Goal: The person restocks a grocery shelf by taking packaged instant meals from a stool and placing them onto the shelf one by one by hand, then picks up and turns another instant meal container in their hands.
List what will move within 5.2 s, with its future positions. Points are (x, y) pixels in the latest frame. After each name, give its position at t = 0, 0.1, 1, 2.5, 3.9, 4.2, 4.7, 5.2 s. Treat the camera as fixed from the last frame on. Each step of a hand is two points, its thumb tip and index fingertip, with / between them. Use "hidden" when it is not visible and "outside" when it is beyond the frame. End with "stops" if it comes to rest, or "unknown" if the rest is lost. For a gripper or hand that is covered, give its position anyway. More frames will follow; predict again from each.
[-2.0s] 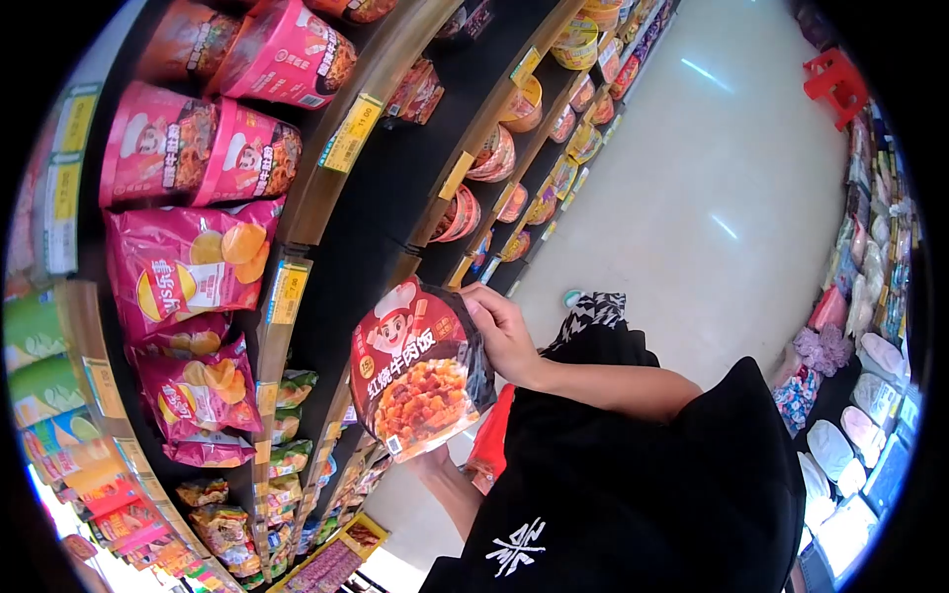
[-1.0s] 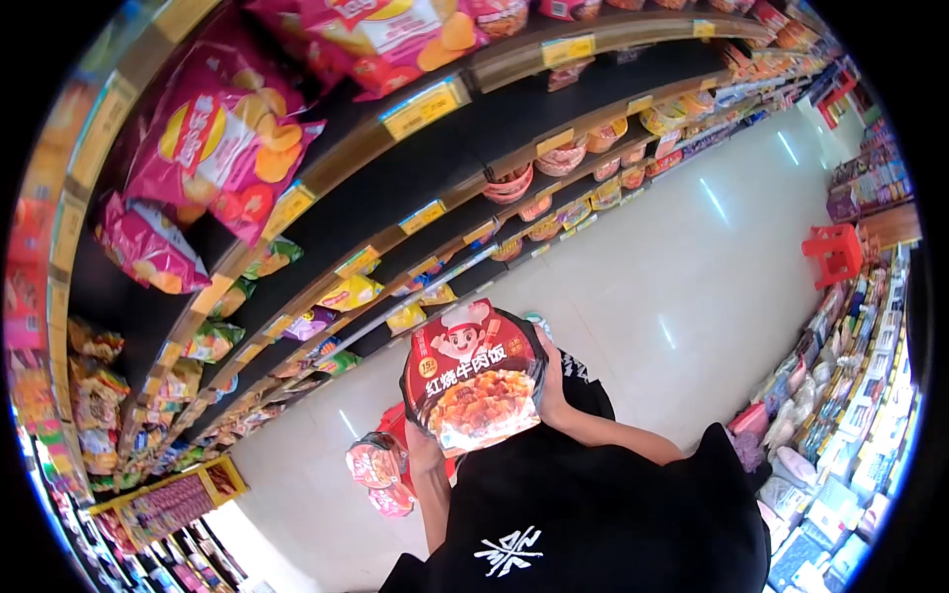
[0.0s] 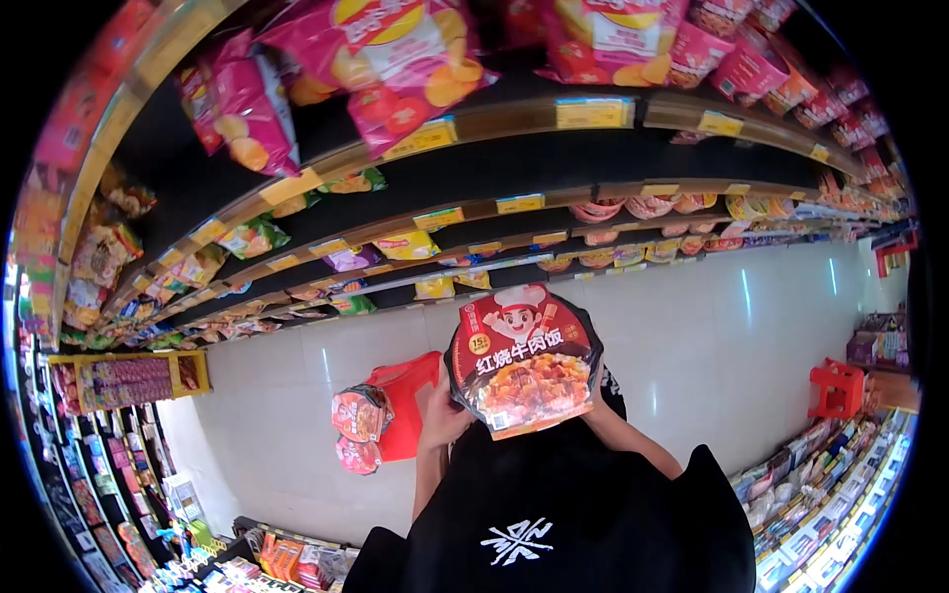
red braised beef rice container: (523, 360) (538, 354) (620, 245) hidden hidden hidden hidden hidden
left hand: (490, 406)/(476, 367) (503, 395)/(491, 355) (584, 279)/(564, 241) (578, 137)/(561, 127) (462, 387)/(439, 342) (431, 425)/(396, 390) (400, 432)/(365, 403) (476, 465)/(437, 403)
right hand: (581, 344)/(560, 336) (592, 340)/(572, 332) (679, 251)/(665, 234) (652, 149)/(653, 144) (475, 442)/(443, 377) (457, 467)/(390, 425) (427, 434)/(388, 430) (441, 430)/(431, 424)

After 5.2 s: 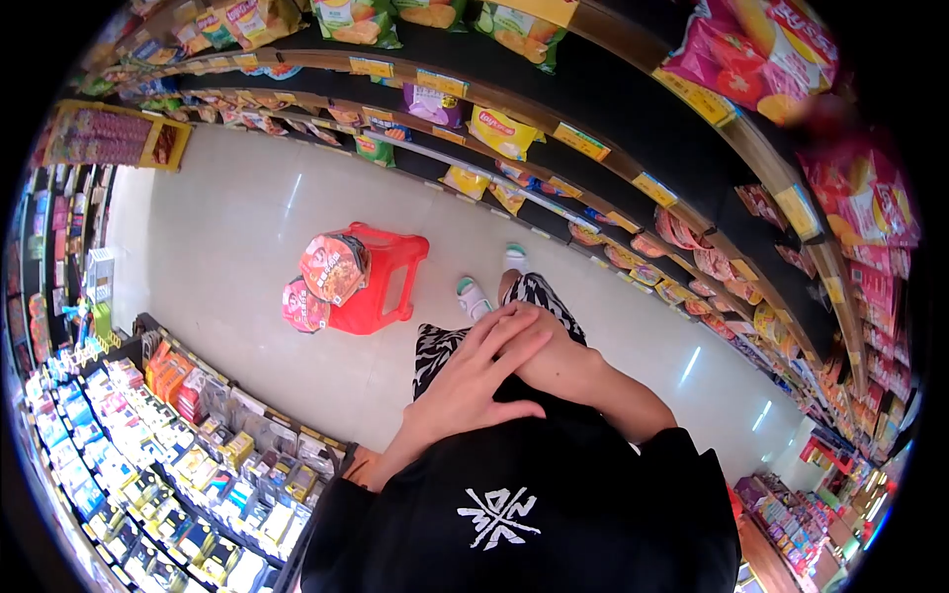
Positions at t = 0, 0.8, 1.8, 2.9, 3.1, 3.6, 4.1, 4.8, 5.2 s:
orange curry beef rice container: (334, 267) (334, 267) (334, 267) (333, 268) (333, 268) (331, 278) (359, 261) (518, 236) (657, 230)
left hand: (540, 416)/(545, 332) (628, 348)/(629, 310) (436, 261)/(431, 241) (314, 292)/(319, 293) (307, 288)/(316, 287) (299, 297)/(304, 293) (304, 273)/(311, 264) (451, 216)/(462, 223) (619, 195)/(625, 197)
right hand: (500, 353)/(490, 341) (479, 341)/(482, 325) (471, 266)/(463, 256) (333, 261)/(350, 234) (332, 258)/(353, 234) (351, 263)/(354, 257) (402, 244)/(406, 231) (606, 229)/(598, 207) (707, 283)/(728, 246)

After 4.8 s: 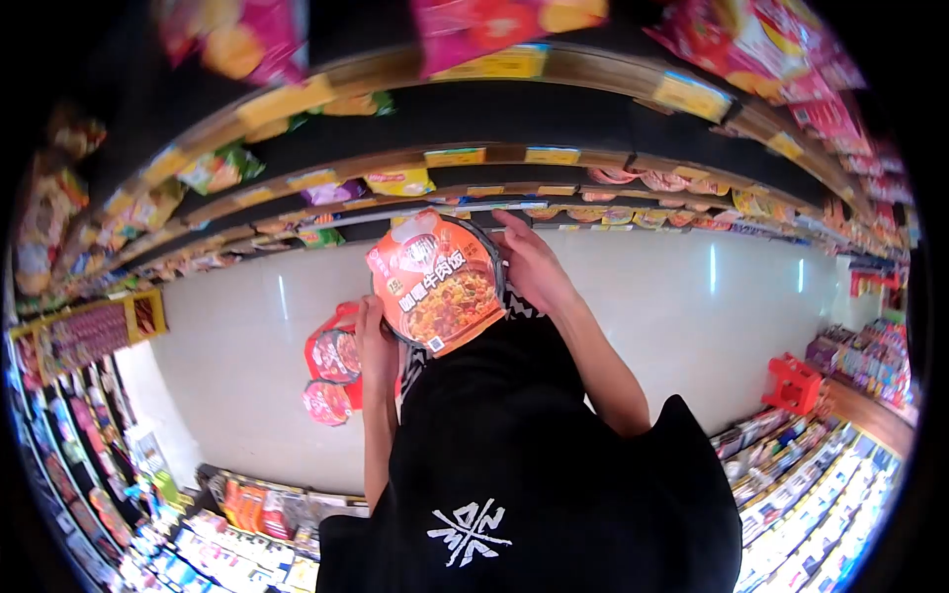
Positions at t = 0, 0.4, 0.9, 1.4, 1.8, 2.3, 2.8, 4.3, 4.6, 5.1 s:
orange curry beef rice container: (437, 282) (590, 201) (723, 138) hidden hidden hidden hidden hidden hidden hidden
red braised beef rice container: (337, 353) (337, 353) (337, 353) (337, 353) (337, 353) (337, 353) (337, 353) (341, 349) (348, 349) (372, 329)
left hand: (371, 298)/(384, 298) (495, 200)/(508, 192) (644, 83)/(644, 72) (685, 113)/(672, 105) (626, 166)/(624, 147) (500, 292)/(494, 279) (427, 368)/(415, 362) (341, 374)/(350, 371) (348, 370)/(354, 371) (363, 357)/(357, 353)
right hand: (507, 234)/(494, 213) (640, 222)/(646, 170) (727, 175)/(752, 138) (699, 101)/(705, 99) (616, 189)/(621, 172) (506, 300)/(501, 295) (434, 376)/(424, 370) (335, 344)/(333, 320) (341, 339)/(346, 323) (396, 315)/(379, 304)

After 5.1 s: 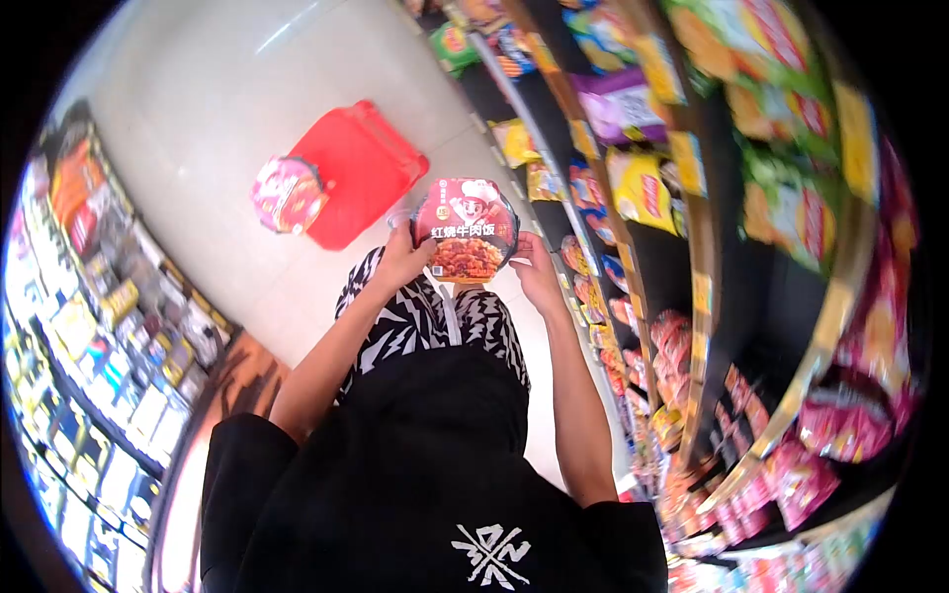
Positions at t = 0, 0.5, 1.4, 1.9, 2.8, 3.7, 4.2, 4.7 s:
red braised beef rice container: (464, 231) (634, 365) (661, 413) (685, 414) hidden hidden hidden hidden
left hand: (427, 243)/(415, 222) (608, 366)/(612, 300) (662, 435)/(679, 397) (698, 427)/(712, 396) (750, 371)/(754, 352) (729, 374)/(755, 346) (687, 372)/(717, 352) (669, 391)/(681, 387)
right hand: (513, 265)/(511, 236) (610, 418)/(649, 393) (597, 433)/(630, 417) (632, 428)/(657, 411) (733, 367)/(736, 371) (724, 365)/(744, 368) (713, 368)/(729, 366) (641, 392)/(651, 388)

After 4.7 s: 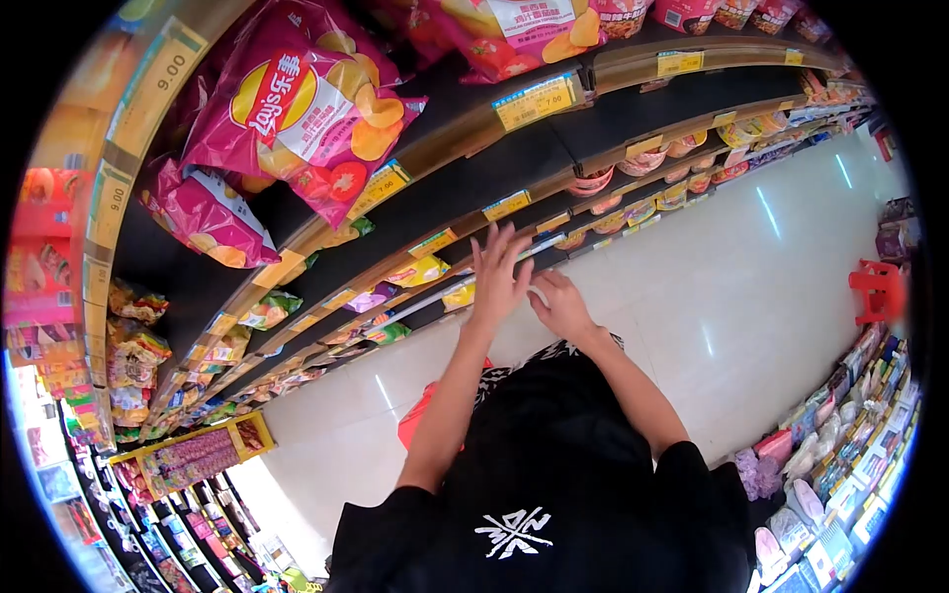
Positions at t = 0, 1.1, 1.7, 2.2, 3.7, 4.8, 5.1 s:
pink claypot rice container: (425, 473) (425, 473) (423, 471) (425, 470) (311, 380) (314, 395) (314, 402)
left hand: (528, 265)/(527, 244) (469, 475)/(473, 472) (428, 489)/(437, 489) (426, 493)/(431, 492) (419, 532)/(335, 491) (378, 504)/(268, 491) (359, 512)/(268, 504)
right hand: (536, 297)/(529, 286) (462, 422)/(464, 422) (421, 452)/(416, 442) (423, 454)/(418, 449) (489, 435)/(428, 366) (408, 276)/(300, 302) (416, 281)/(314, 315)

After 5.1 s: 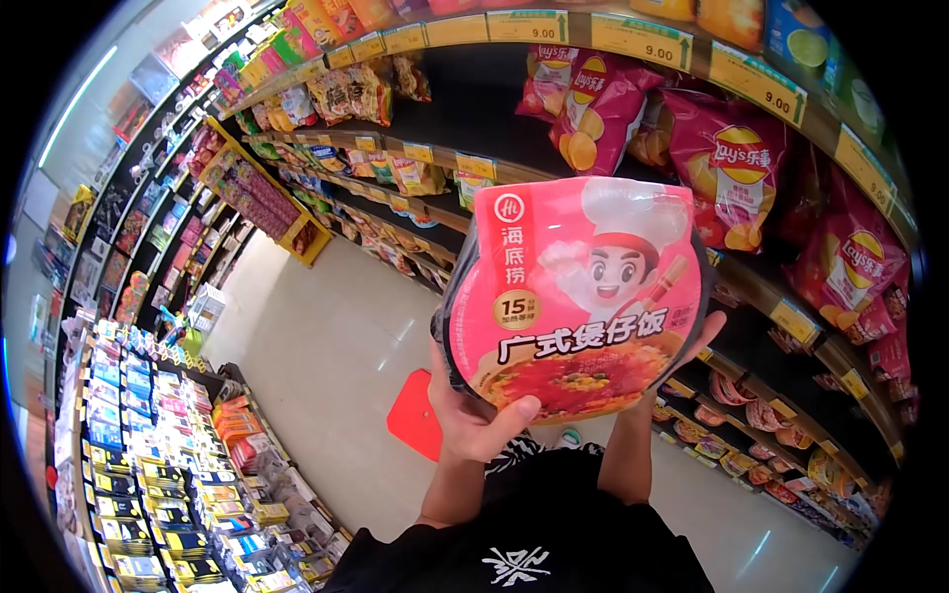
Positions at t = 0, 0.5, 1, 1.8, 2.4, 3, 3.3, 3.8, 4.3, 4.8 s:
pink claypot rice container: (575, 301) (577, 295) (598, 293) (592, 301) (608, 306) (601, 300) (596, 297) (587, 298) stops
left hand: (531, 401)/(452, 304) (520, 371)/(442, 296) (530, 408)/(454, 296) (537, 391)/(465, 313) (558, 402)/(491, 347) (553, 393)/(498, 360) (543, 395)/(499, 376) (533, 391)/(491, 371) (528, 389)/(471, 332) (523, 389)/(473, 363)
right hand: (720, 330)/(684, 275) (585, 364)/(710, 320) (659, 327)/(712, 293) (659, 325)/(705, 292) (667, 320)/(727, 296) (669, 324)/(718, 291) (668, 323)/(719, 290) (662, 319)/(712, 287) (664, 319)/(709, 284) (665, 314)/(703, 281)

